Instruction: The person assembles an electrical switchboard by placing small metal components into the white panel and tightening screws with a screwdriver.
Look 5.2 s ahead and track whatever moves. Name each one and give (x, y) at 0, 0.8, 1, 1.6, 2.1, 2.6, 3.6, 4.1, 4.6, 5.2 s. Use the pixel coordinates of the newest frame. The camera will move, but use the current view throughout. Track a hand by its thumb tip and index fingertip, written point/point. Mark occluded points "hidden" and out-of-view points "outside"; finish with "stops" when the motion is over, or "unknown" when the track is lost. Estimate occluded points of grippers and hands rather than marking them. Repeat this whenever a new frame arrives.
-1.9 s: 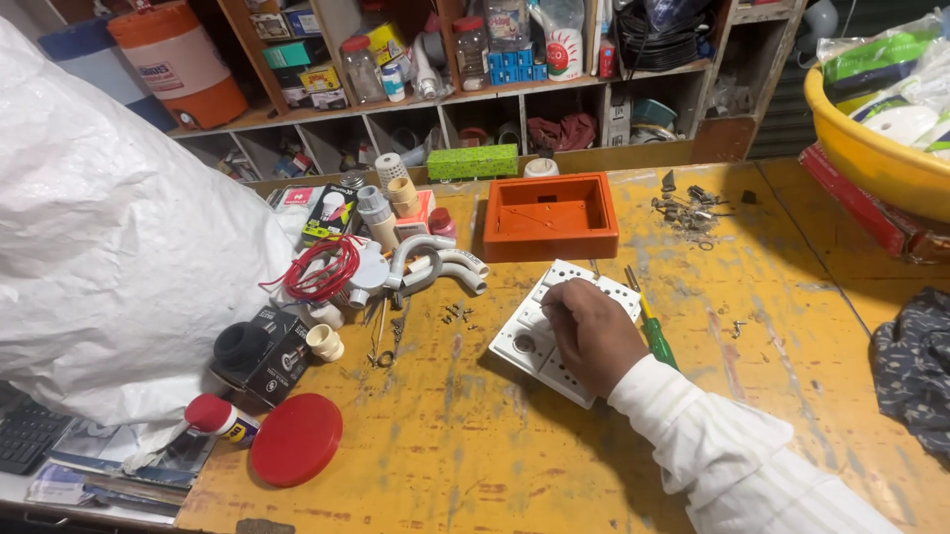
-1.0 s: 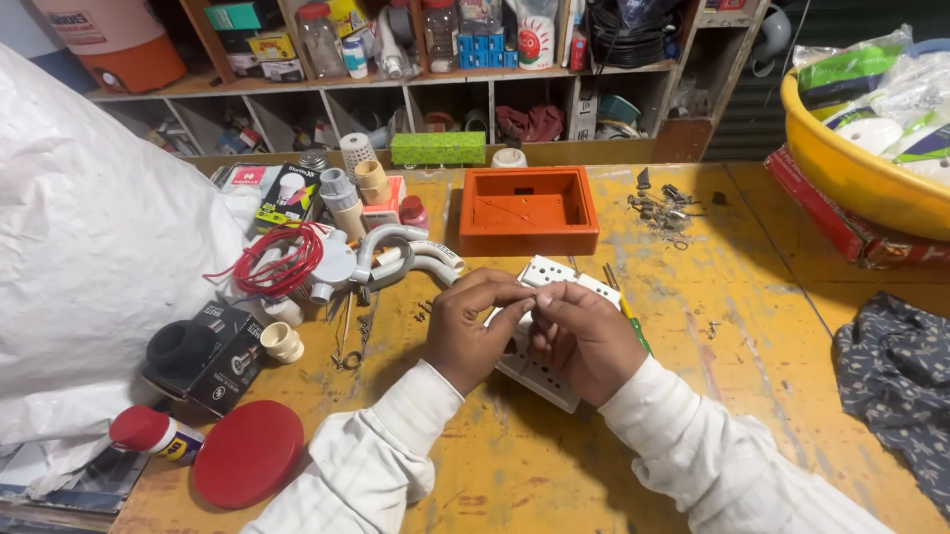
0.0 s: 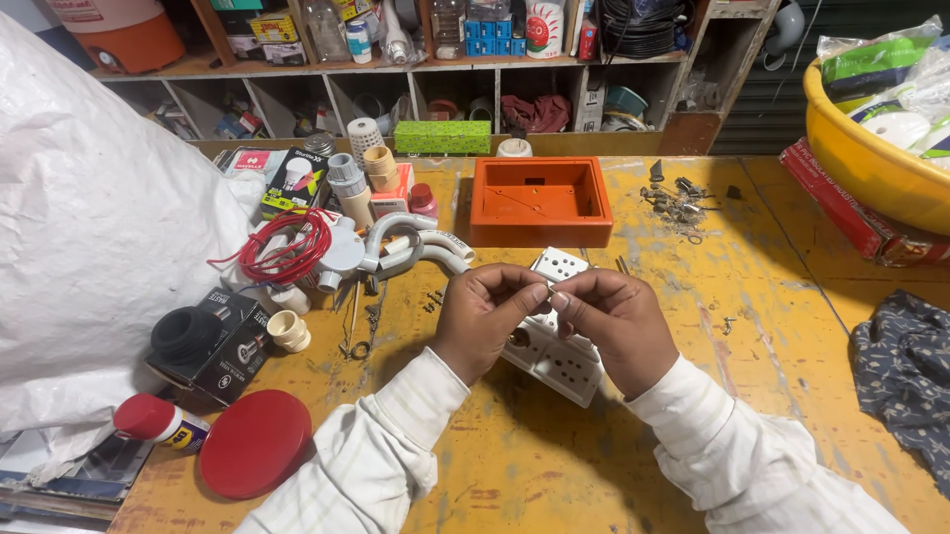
white switchboard panel: (552, 335) (552, 335) (552, 335) (552, 335) (552, 335) (552, 335) (552, 335) (552, 335) (567, 327) (549, 313)
green-handled screwdriver: (654, 329) (654, 329) (654, 329) (654, 329) (654, 329) (654, 329) (654, 329) (654, 329) (667, 291) (611, 276)
left hand: (540, 292)/(547, 285) (543, 301)/(547, 301) (541, 302)/(547, 302) (545, 310)/(550, 305) (545, 307)/(547, 300) (543, 307)/(544, 299) (551, 316)/(545, 306) (428, 278)/(424, 280) (546, 327)/(522, 303) (524, 309)/(514, 272)
right hand: (560, 303)/(556, 301) (562, 307)/(566, 302) (561, 307)/(566, 301) (564, 291)/(557, 325) (562, 293)/(564, 312) (559, 294)/(558, 316) (567, 286)/(558, 322) (631, 297)/(655, 300) (673, 313)/(693, 278) (642, 254)/(658, 233)

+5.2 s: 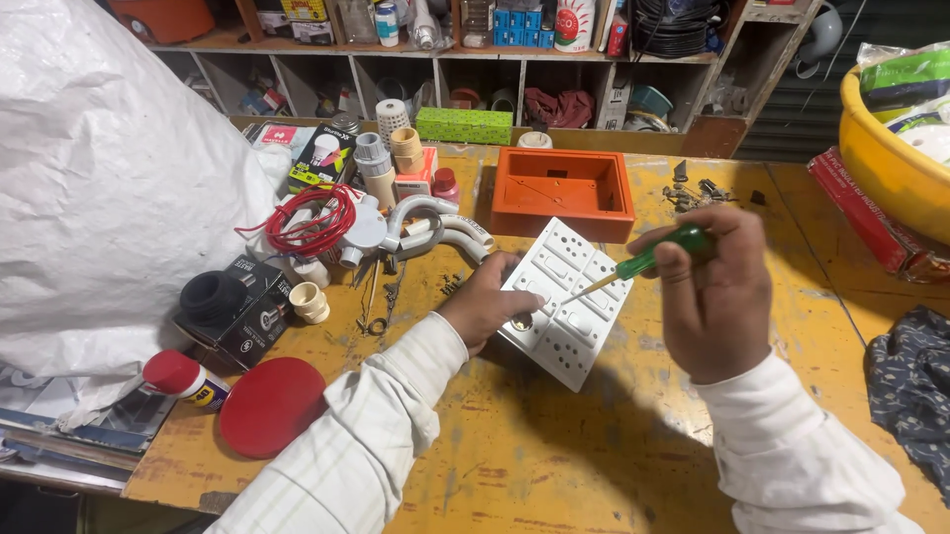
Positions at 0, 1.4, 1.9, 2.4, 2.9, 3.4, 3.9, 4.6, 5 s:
green-handled screwdriver: (635, 264) (614, 274) (614, 274) (612, 274) (620, 281) (606, 277) (582, 272) (585, 268) (581, 265)
left hand: (540, 298)/(532, 261) (536, 300)/(535, 269) (535, 302)/(534, 273) (532, 303)/(529, 275) (534, 317)/(533, 285) (537, 306)/(537, 277) (535, 313)/(539, 285) (536, 301)/(538, 280) (534, 300)/(538, 277)
right hand: (666, 245)/(685, 225) (632, 262)/(668, 246) (631, 266)/(668, 241) (632, 262)/(673, 250) (636, 275)/(654, 250) (645, 264)/(652, 244) (602, 265)/(600, 234) (606, 261)/(613, 231) (586, 270)/(603, 238)

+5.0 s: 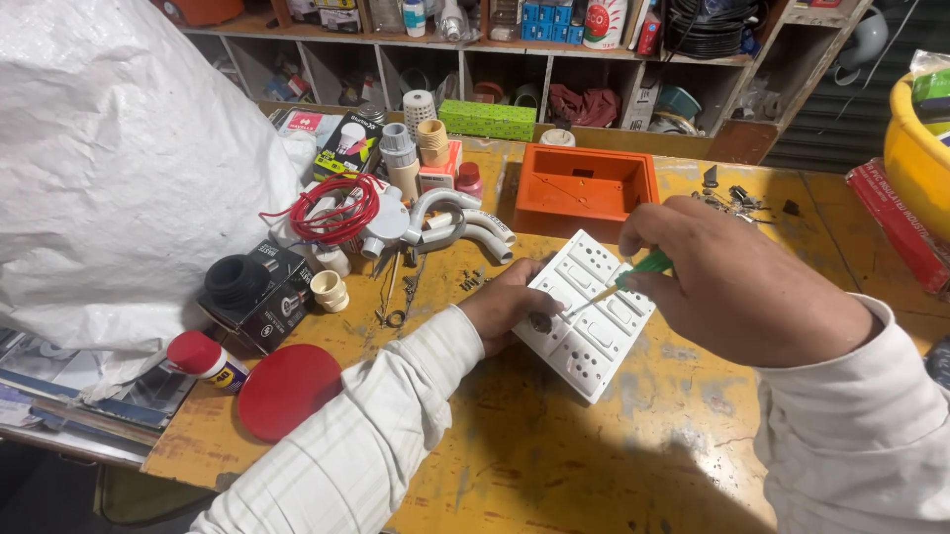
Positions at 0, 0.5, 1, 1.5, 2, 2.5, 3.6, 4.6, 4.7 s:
white switchboard panel: (588, 314) (585, 317) (578, 307) (569, 309) (564, 307) (568, 309) stops
green-handled screwdriver: (628, 277) (626, 279) (649, 271) (648, 280) (640, 282) (643, 284) (650, 294) stops
left hand: (555, 304)/(559, 280) (554, 305)/(556, 280) (536, 262)/(567, 266) (542, 268)/(572, 268) (536, 266)/(563, 269) (541, 272)/(566, 273) (544, 289)/(568, 280) (538, 277)/(562, 279) (539, 276)/(563, 280)
right hand: (616, 278)/(633, 246) (624, 275)/(631, 246) (660, 257)/(666, 237) (648, 266)/(663, 248) (639, 271)/(639, 254) (643, 270)/(660, 256) (660, 282)/(672, 267) (635, 288)/(652, 260) (643, 277)/(664, 254)

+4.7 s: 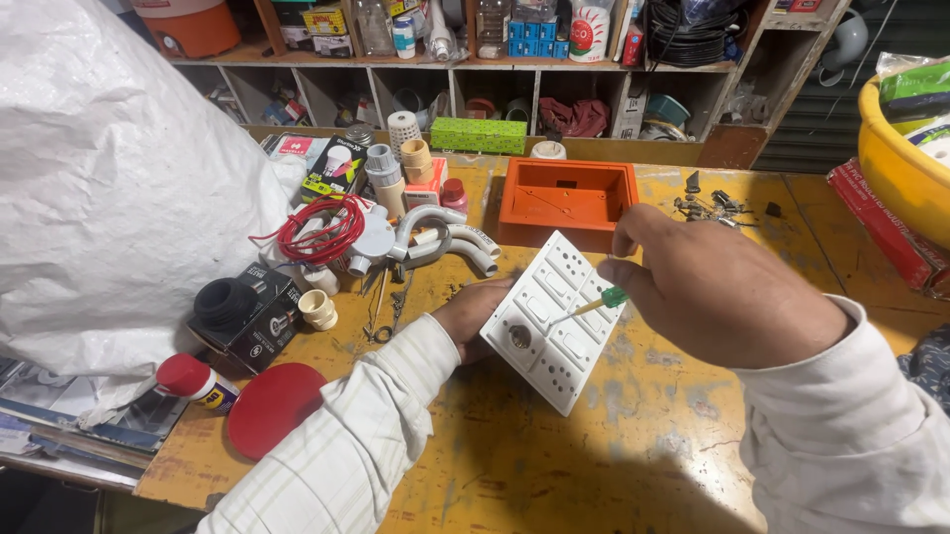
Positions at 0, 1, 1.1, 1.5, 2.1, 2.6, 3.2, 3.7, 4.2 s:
green-handled screwdriver: (612, 297) (688, 251) (706, 263) (656, 318) (669, 337) stops
left hand: (523, 285)/(547, 288) (523, 290)/(546, 294) (522, 285)/(546, 291) (511, 282)/(537, 290) (536, 307)/(553, 302) (536, 316)/(550, 299) (537, 317)/(547, 303) (534, 321)/(546, 309) (535, 324)/(545, 310)
right hand: (613, 284)/(634, 260) (689, 253)/(710, 231) (709, 266)/(729, 256) (659, 332)/(676, 324) (561, 335)/(566, 321) (563, 338)/(568, 324) (562, 338)/(565, 326) (554, 344)/(562, 330) (555, 349)/(561, 329)

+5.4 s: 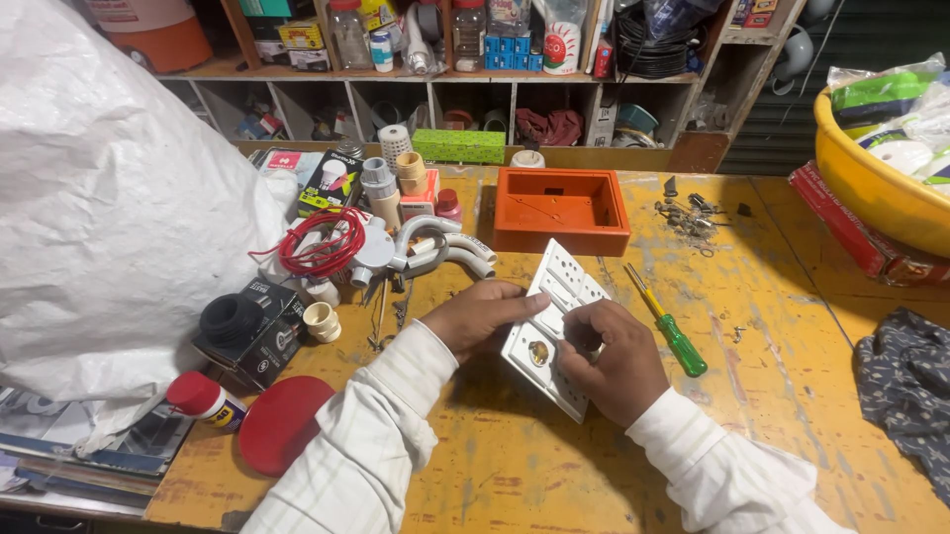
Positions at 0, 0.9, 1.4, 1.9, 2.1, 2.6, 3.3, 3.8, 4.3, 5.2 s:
white switchboard panel: (555, 326) (553, 335) (559, 338) (569, 354) stops
left hand: (543, 299)/(547, 313) (548, 329)/(563, 318) (562, 336)/(543, 313) (451, 296)/(452, 295) (457, 307)/(459, 304) (527, 280)/(527, 278) (560, 309)/(566, 302) (561, 308)/(564, 297) (568, 308)/(573, 298) (578, 313)/(578, 293)
right hand: (564, 347)/(573, 332) (562, 353)/(563, 336) (576, 355)/(584, 343) (596, 336)/(599, 325) (597, 332)/(600, 322) (582, 322)/(585, 320) (583, 318)/(587, 317) (587, 312)/(593, 310) (589, 312)/(593, 308) (594, 314)/(593, 318)

